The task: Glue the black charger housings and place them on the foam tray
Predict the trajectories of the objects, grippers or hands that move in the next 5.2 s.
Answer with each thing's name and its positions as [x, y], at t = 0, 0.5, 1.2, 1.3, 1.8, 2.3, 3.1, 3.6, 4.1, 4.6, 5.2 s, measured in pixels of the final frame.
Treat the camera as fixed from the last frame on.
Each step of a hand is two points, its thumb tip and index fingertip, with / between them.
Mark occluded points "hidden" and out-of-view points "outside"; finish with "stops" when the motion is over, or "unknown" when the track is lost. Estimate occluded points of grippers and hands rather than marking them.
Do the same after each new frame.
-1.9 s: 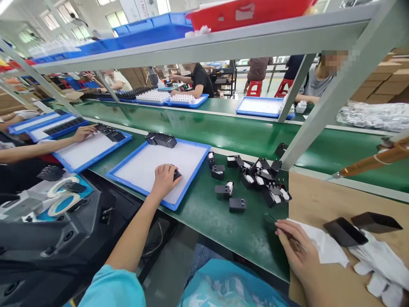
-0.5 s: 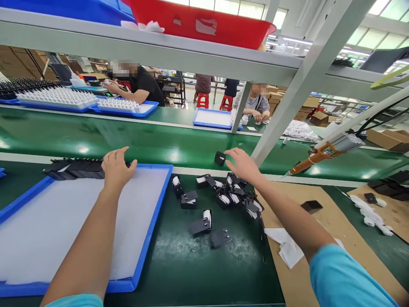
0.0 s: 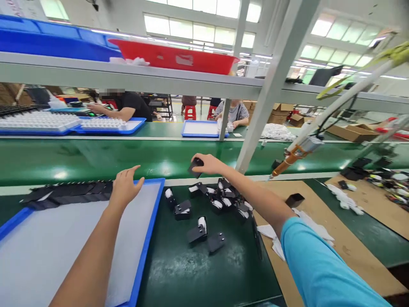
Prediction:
black charger housing: [196, 167] [230, 263] [229, 266] [229, 268] [229, 273] [226, 271] [226, 274] [227, 275] [231, 271] [235, 269] [236, 280]
black charger housing: [277, 165] [277, 165] [277, 165] [274, 165] [318, 204] [253, 242] [245, 239] stops
gold glue dispenser: [293, 157] [293, 157] [293, 157] [293, 157] [293, 157] [293, 157] [291, 157] [311, 202] [305, 189] stops
left hand: [143, 176]/[140, 166] [195, 234]/[199, 211] [236, 283]/[217, 251] [235, 277]/[215, 247] [236, 286]/[225, 248] [221, 271]/[216, 252] [234, 280]/[223, 263] [234, 279]/[226, 259] [228, 280]/[230, 267] [237, 287]/[245, 263] [242, 292]/[223, 241]
right hand: [195, 166]/[195, 165] [228, 282]/[222, 250] [266, 163]/[265, 160] [262, 163]/[262, 161] [312, 205]/[311, 195] [257, 244]/[244, 228] [282, 170]/[289, 157] [306, 214]/[295, 194] [291, 208]/[299, 193] [293, 210]/[303, 194] [296, 210]/[306, 194]

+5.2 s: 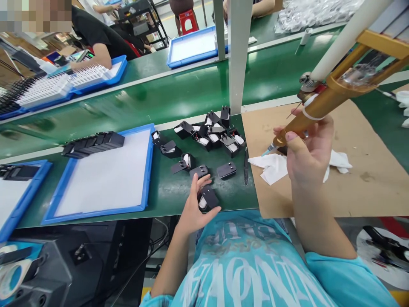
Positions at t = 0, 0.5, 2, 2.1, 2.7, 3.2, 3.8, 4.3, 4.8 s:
gold glue dispenser: [320, 106] [288, 65] [288, 65] [288, 65] [308, 109] [282, 146] [278, 147] [260, 157] [278, 149]
left hand: [216, 206]/[197, 174] [213, 195]/[216, 182] [217, 207]/[208, 192] [217, 205]/[206, 191] [214, 198]/[205, 187] [220, 199]/[210, 187] [220, 197]/[211, 186] [225, 196]/[214, 187] [213, 200]/[207, 187]
right hand: [283, 138]/[309, 110] [238, 192]/[248, 171] [329, 92]/[376, 43] [318, 82]/[360, 28] [294, 118]/[283, 107] [259, 175]/[237, 146] [262, 179]/[239, 148] [245, 188]/[224, 166] [289, 170]/[243, 155]

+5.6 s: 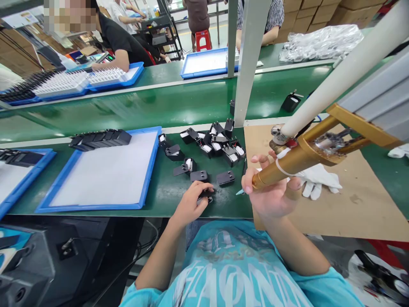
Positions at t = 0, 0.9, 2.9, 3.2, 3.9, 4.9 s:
black charger housing: [204, 196] [207, 198] [117, 174] stops
gold glue dispenser: [297, 159] [301, 161] [320, 164] [320, 164] [322, 165] [325, 168]
black charger housing: [291, 102] [291, 102] [291, 102] [232, 79] [211, 215] [215, 211]
left hand: [203, 197]/[213, 189] [211, 202]/[213, 193] [220, 116]/[220, 103] [226, 113]/[223, 103] [207, 224]/[215, 198] [219, 233]/[209, 222]
right hand: [299, 178]/[271, 159] [302, 179]/[276, 162] [335, 191]/[293, 158] unknown

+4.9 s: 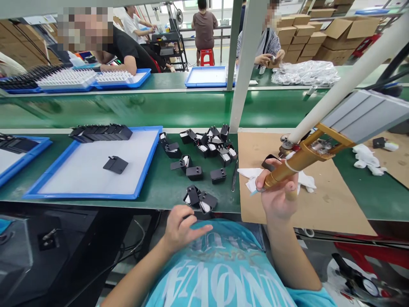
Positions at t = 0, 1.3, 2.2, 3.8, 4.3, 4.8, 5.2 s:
gold glue dispenser: [295, 162] [284, 129] [280, 94] [280, 94] [280, 94] [265, 130] [228, 151]
black charger housing: [207, 202] [216, 196] [217, 197] [213, 197] [208, 196] stops
left hand: [208, 223]/[201, 210] [229, 203]/[218, 184] [221, 211]/[225, 189] [217, 203]/[214, 192] [214, 199]/[210, 190] [215, 197]/[211, 187] [217, 198]/[212, 188]
right hand: [288, 181]/[282, 164] [265, 159]/[281, 142] [234, 189]/[224, 188] [300, 112]/[321, 91] [299, 105]/[311, 97] [271, 139]/[260, 130] [258, 165]/[237, 151]

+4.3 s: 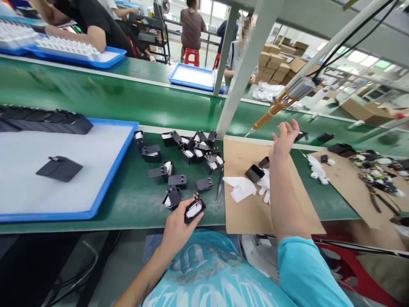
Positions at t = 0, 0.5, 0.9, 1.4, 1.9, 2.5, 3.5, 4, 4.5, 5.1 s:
gold glue dispenser: [273, 111] [266, 148] [250, 177] [253, 181] [241, 187] [248, 185] [293, 182] [293, 177] [291, 181] [274, 182]
black charger housing: [194, 209] [196, 207] [197, 208] [198, 210] [204, 208] [197, 209] [202, 207] [202, 209] [200, 215] [93, 173]
left hand: [200, 212]/[195, 202] [200, 209]/[196, 197] [203, 210]/[198, 199] [204, 212]/[200, 201] [210, 210]/[205, 199] [203, 212]/[201, 200] [204, 211]/[211, 196] [206, 209]/[207, 199] [193, 204]/[200, 192] [100, 174]/[89, 160]
right hand: [281, 123]/[290, 117] [264, 154]/[251, 142] [259, 182]/[234, 164] [263, 183]/[235, 165] [256, 188]/[229, 164] [270, 191]/[240, 167] [288, 193]/[263, 174] [287, 191]/[263, 175] [292, 194]/[267, 171] [286, 188]/[265, 169]

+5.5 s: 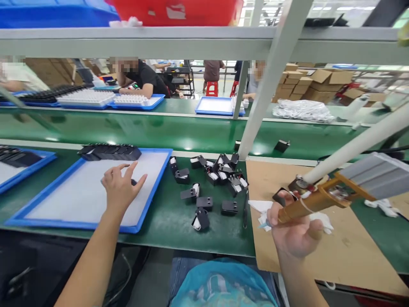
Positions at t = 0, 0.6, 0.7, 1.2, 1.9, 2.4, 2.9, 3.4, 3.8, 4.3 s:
gold glue dispenser: [313, 202] [318, 210] [318, 211] [330, 209] [329, 212] [326, 212] [325, 211] [318, 212] [306, 211] [306, 211]
black charger housing: [237, 147] [238, 142] [237, 138] [234, 241] [233, 246] [230, 243] [229, 248] [234, 241] stops
left hand: [146, 173]/[140, 161] [235, 143]/[234, 139] [233, 141]/[232, 138] [226, 243]/[232, 232] [242, 254]/[232, 229] [237, 264]/[237, 220] [238, 267]/[237, 234] [231, 247]/[230, 229] [237, 244]/[230, 229] [237, 245]/[229, 230]
right hand: [327, 221]/[293, 194] [333, 234]/[307, 201] [336, 237]/[305, 201] [340, 239]/[319, 204] [335, 243]/[312, 209] [331, 240]/[308, 207] [329, 241]/[307, 207] [317, 238]/[296, 210] [302, 230]/[276, 200] [305, 230]/[280, 200]

